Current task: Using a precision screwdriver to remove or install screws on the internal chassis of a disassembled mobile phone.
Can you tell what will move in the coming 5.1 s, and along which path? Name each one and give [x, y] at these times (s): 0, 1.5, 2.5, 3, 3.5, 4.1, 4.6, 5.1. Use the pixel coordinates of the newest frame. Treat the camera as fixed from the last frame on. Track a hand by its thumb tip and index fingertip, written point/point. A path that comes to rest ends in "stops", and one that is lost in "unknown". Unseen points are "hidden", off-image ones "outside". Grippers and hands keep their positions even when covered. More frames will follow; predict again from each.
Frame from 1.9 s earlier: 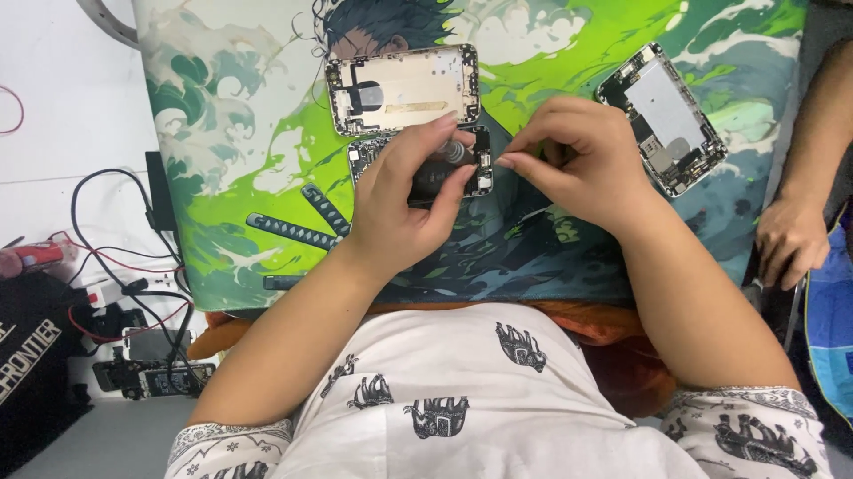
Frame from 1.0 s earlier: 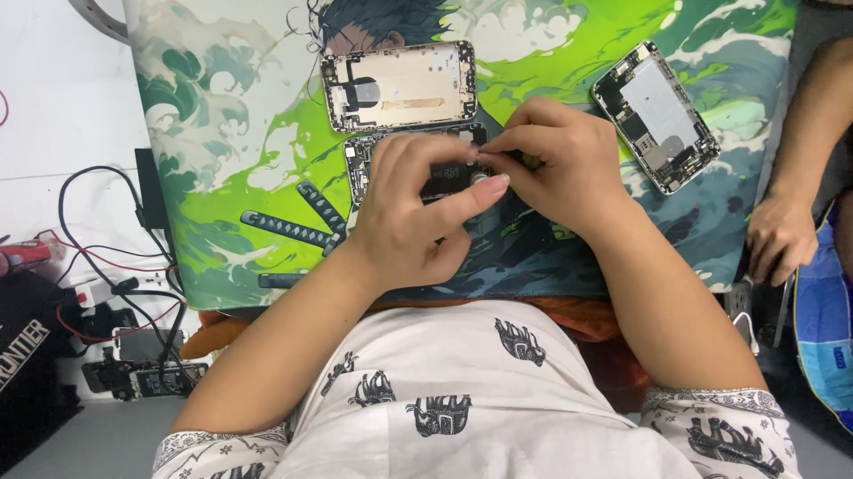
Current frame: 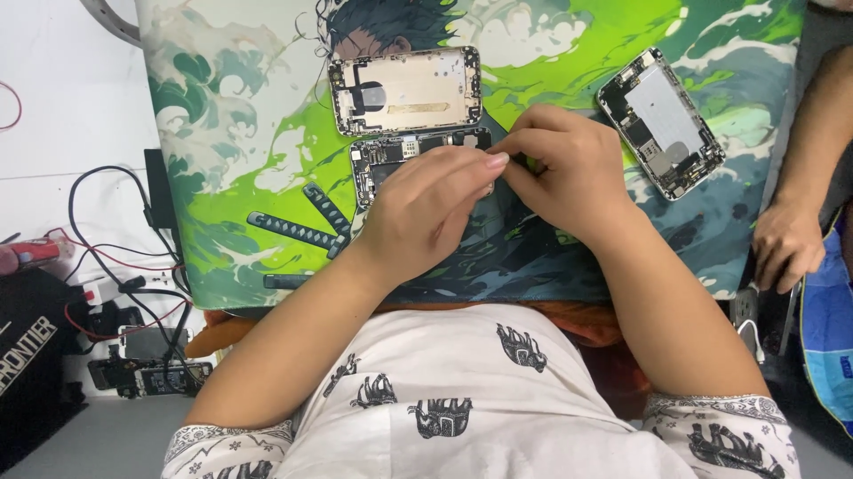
silver precision screwdriver: hidden [454, 155] [444, 152] [471, 164] hidden hidden hidden hidden
left hand: [487, 183]/[510, 158] [472, 172]/[432, 128] [461, 168]/[425, 122] [482, 178]/[482, 130] [494, 197]/[520, 173] [460, 214]/[514, 191] [456, 203]/[506, 179] [481, 196]/[502, 159]

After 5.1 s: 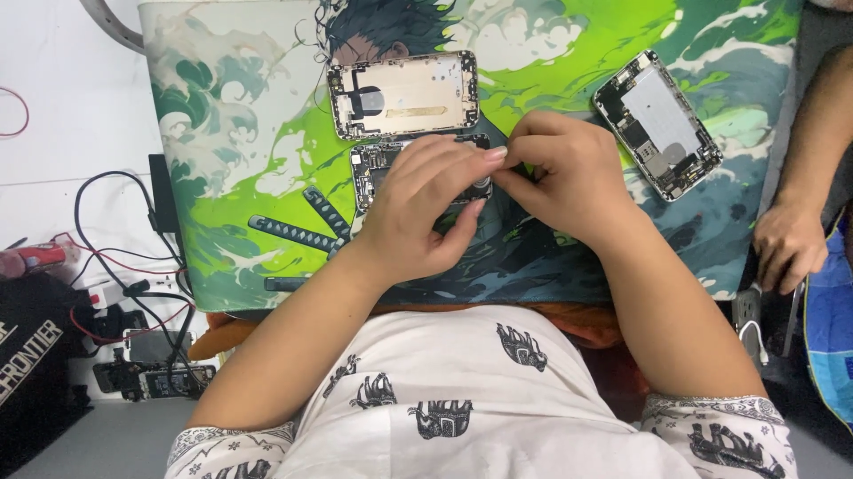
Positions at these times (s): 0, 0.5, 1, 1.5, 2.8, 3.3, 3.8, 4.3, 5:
silver precision screwdriver: hidden hidden hidden [471, 172] [331, 117] [304, 98] [319, 99] [305, 7] [371, 38]
left hand: [478, 198]/[497, 161] [480, 194]/[524, 180] [491, 195]/[515, 166] [477, 188]/[482, 142] [363, 129]/[267, 92] [323, 101]/[239, 69] [344, 104]/[249, 67] [341, 25]/outside [396, 60]/outside
right hand: [493, 163]/[510, 171] [498, 166]/[509, 171] [499, 158]/[508, 170] [495, 160]/[504, 166] [480, 147]/[486, 148] [415, 88]/[427, 92] [412, 89]/[422, 89] [423, 69]/[430, 67] [462, 22]/[478, 60]

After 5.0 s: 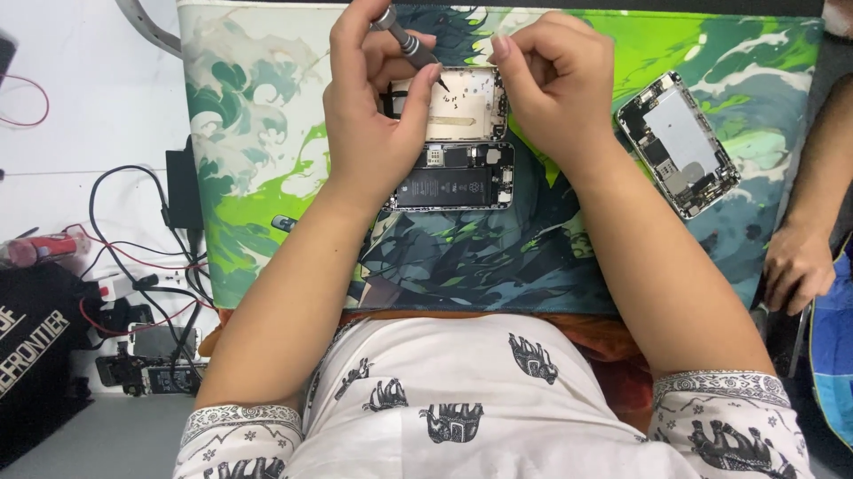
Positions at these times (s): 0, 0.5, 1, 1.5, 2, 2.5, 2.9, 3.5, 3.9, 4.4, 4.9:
silver precision screwdriver: [409, 47] [402, 47] [406, 52] [433, 71] [436, 74] [435, 72] [436, 74] [439, 78] [435, 79] [448, 96] [480, 122]
left hand: [430, 69]/[387, 5] [420, 68]/[380, 2] [432, 74]/[375, 1] [449, 91]/[430, 39] [452, 94]/[435, 39] [449, 91]/[430, 41] [450, 92]/[431, 42] [452, 95]/[441, 45] [450, 95]/[432, 43] [467, 119]/[437, 65] [492, 147]/[482, 93]
right hand: [495, 35]/[507, 72] [484, 53]/[490, 67] [445, 96]/[455, 90] [459, 96]/[464, 99] [461, 97]/[466, 99] [459, 91]/[467, 90] [458, 93]/[465, 90] [463, 99]/[462, 93] [461, 99]/[464, 81] [524, 142]/[563, 158] [515, 155]/[543, 155]

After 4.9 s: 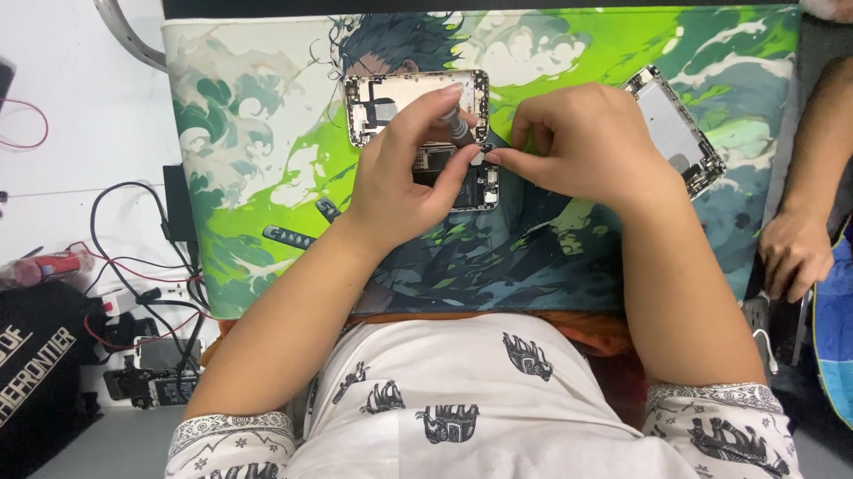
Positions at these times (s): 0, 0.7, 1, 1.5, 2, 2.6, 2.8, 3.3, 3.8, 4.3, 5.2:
silver precision screwdriver: [457, 126] [483, 141] [484, 140] [466, 127] [468, 130] [465, 127] [467, 128] [479, 135] [482, 137] hidden hidden
left hand: [472, 149]/[455, 99] [497, 165]/[489, 115] [496, 165]/[490, 113] [485, 153]/[458, 99] [485, 152]/[466, 109] [484, 155]/[458, 100] [485, 153]/[462, 101] [492, 161]/[480, 106] [494, 162]/[486, 108] [506, 170]/[520, 147] [526, 178]/[536, 187]
right hand: [499, 155]/[527, 154] [505, 147]/[526, 153] [503, 147]/[526, 151] [489, 161]/[495, 161] [490, 155]/[497, 155] [511, 134]/[513, 131] [502, 142]/[516, 138] [497, 140]/[519, 136] [500, 138]/[517, 139] [524, 146]/[516, 136] [503, 138]/[516, 137]

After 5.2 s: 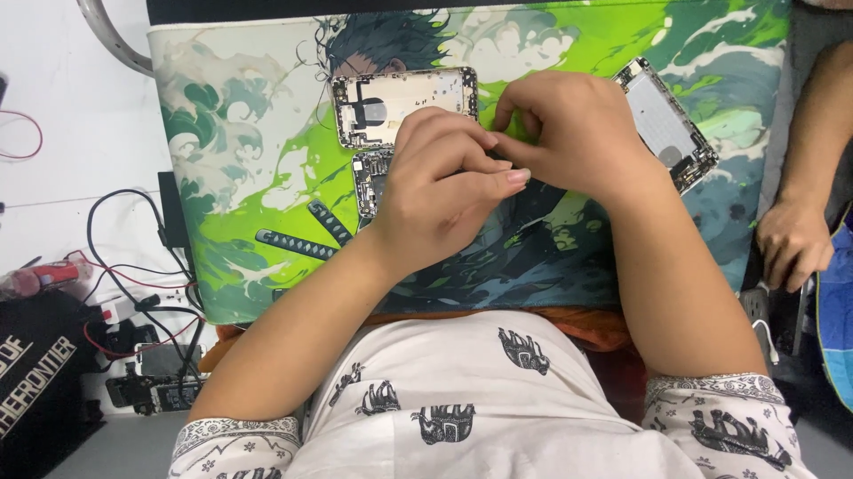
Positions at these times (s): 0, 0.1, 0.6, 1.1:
left hand: [514, 174]/[524, 183] [509, 173]/[513, 182] [515, 170]/[519, 182] [499, 161]/[513, 172]
right hand: [494, 135]/[506, 134] [497, 136]/[508, 135] [489, 131]/[518, 137] [510, 141]/[514, 135]

